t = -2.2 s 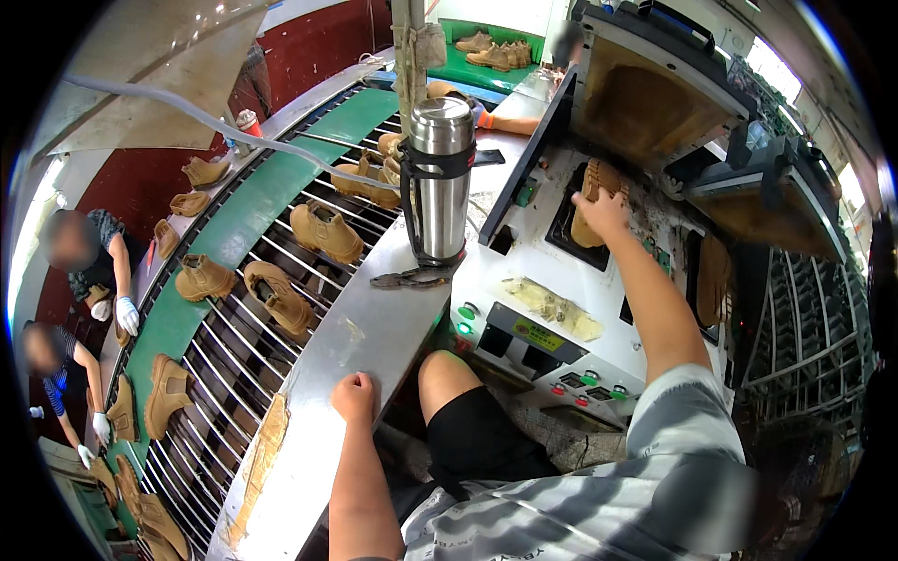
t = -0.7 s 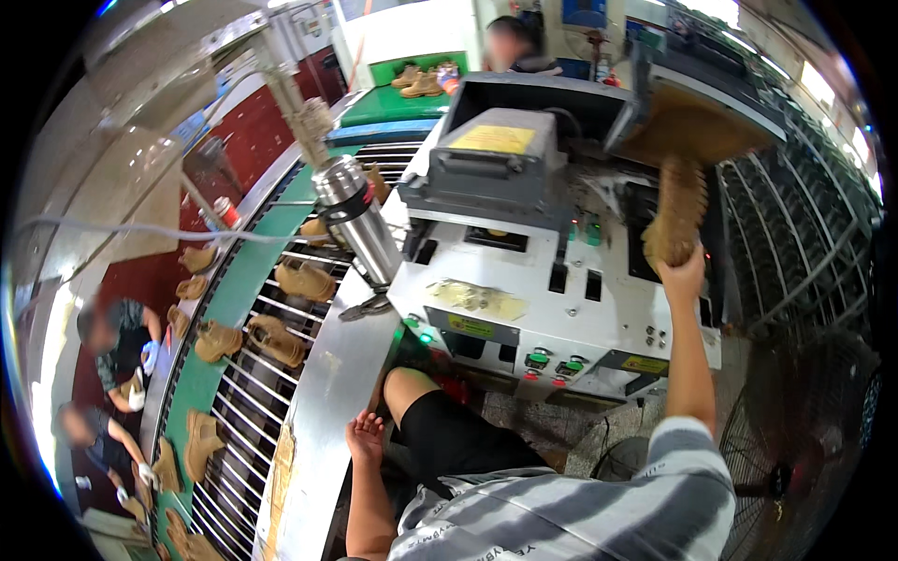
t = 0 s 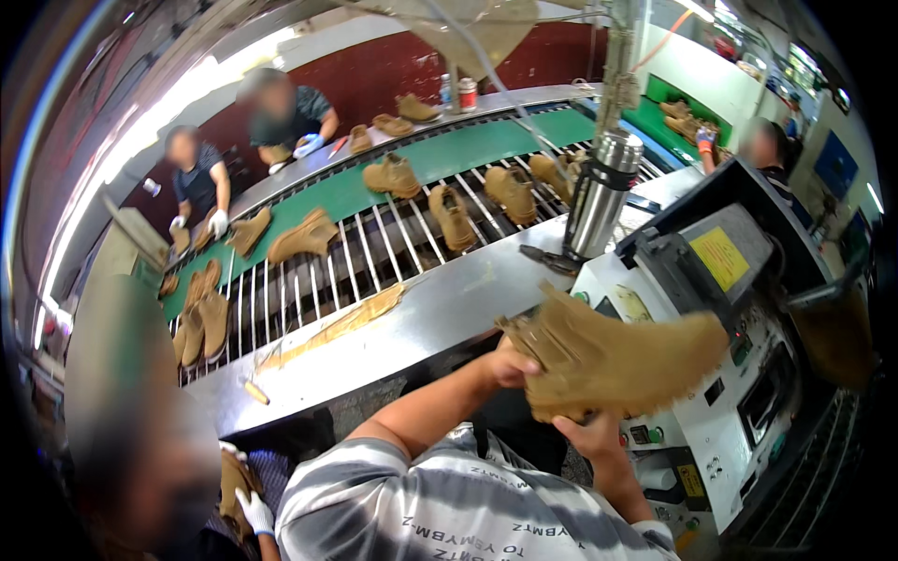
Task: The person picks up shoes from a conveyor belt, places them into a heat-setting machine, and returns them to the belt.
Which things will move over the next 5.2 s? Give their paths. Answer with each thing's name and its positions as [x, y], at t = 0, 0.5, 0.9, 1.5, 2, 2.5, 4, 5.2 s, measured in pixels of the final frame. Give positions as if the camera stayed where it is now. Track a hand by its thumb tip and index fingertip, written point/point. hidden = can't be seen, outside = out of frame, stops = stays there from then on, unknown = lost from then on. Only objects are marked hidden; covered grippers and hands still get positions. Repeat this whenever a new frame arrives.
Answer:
tan suede ankle boot: [610, 359] [395, 284] [380, 252] [406, 240] stops
tan suede ankle boot: [391, 175] [391, 175] [391, 175] [391, 175] [397, 173] [436, 194] [635, 401] [789, 412]
left hand: [534, 359]/[564, 338] [374, 291]/[381, 285] [387, 254]/[369, 252] [423, 197]/[411, 186] [419, 162]/[414, 166] [417, 162]/[415, 175] [578, 401]/[584, 389] [581, 359]/[578, 366]
right hand: [557, 416]/[571, 380] [532, 391]/[534, 381] [543, 395]/[543, 395] [514, 337]/[521, 340] [532, 337]/[537, 338] [535, 336]/[542, 339] [628, 423]/[626, 396] [775, 431]/[816, 425]

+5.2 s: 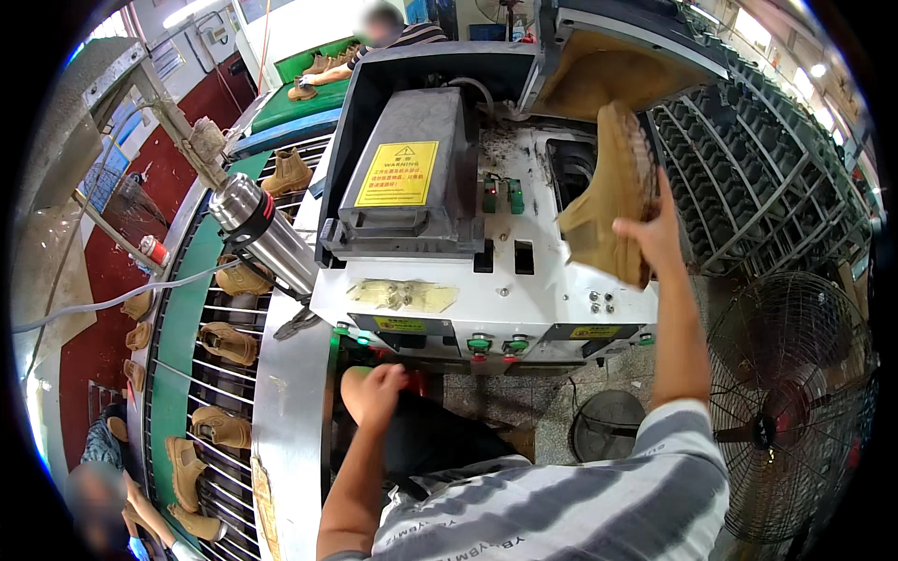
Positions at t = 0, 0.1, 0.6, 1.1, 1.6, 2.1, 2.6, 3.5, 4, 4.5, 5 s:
tan suede ankle boot: hidden hidden [420, 173] [420, 173] [420, 173] [420, 174] [434, 152] [218, 489] [207, 470] [204, 474] [196, 488]
tan suede ankle boot: [612, 196] [616, 168] [591, 175] [597, 179] [597, 179] hidden hidden hidden hidden hidden hidden
tan suede ankle boot: [184, 470] [184, 470] [184, 470] [184, 470] [184, 470] [184, 470] [184, 470] [184, 470] [184, 470] [187, 456] [155, 509]
left hand: [395, 366]/[401, 371] [346, 386]/[353, 393] [299, 431]/[309, 436] [450, 374]/[450, 374] [470, 363]/[476, 364] [308, 442]/[317, 442] [333, 438]/[338, 433] [222, 486]/[223, 487] [244, 469]/[227, 467] [200, 483]/[183, 477] [158, 508]/[139, 496]
right hand: [617, 223]/[656, 168] [622, 177]/[654, 134] [587, 173]/[610, 156] [653, 258]/[656, 257] [581, 393]/[587, 392] [404, 166]/[450, 134] [440, 121]/[451, 110] [318, 502]/[297, 493] [253, 477]/[232, 443] [262, 488]/[248, 454] [253, 493]/[237, 461]

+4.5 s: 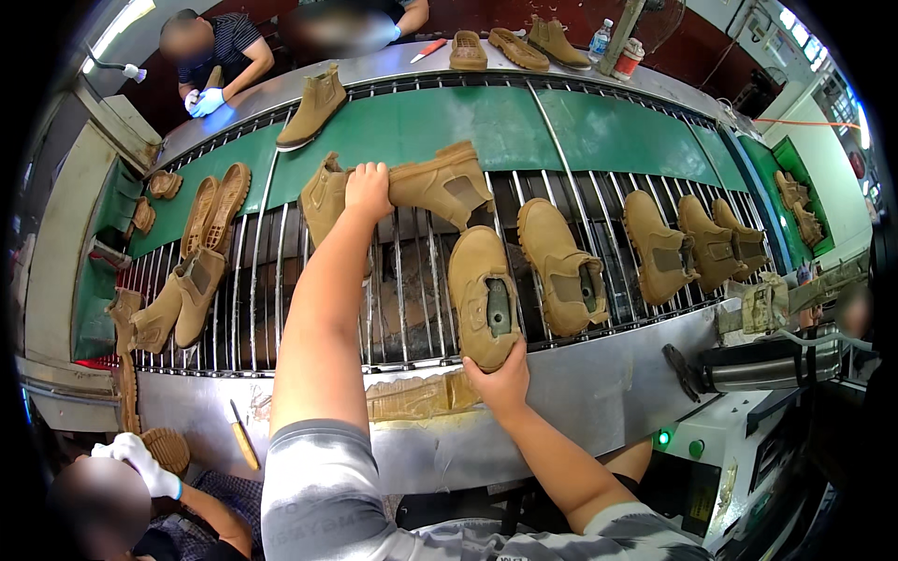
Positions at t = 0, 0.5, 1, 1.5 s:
tan suede ankle boot: [484, 296] [476, 320] [456, 288] [489, 326]
tan suede ankle boot: [435, 185] [365, 221] [387, 520] [399, 499]
left hand: [386, 204]/[381, 172] [350, 204]/[359, 146] [385, 489]/[368, 452] [389, 461]/[334, 416]
right hand: [467, 362]/[514, 328] [459, 359]/[501, 318] [446, 326]/[481, 272] [596, 443]/[597, 438]

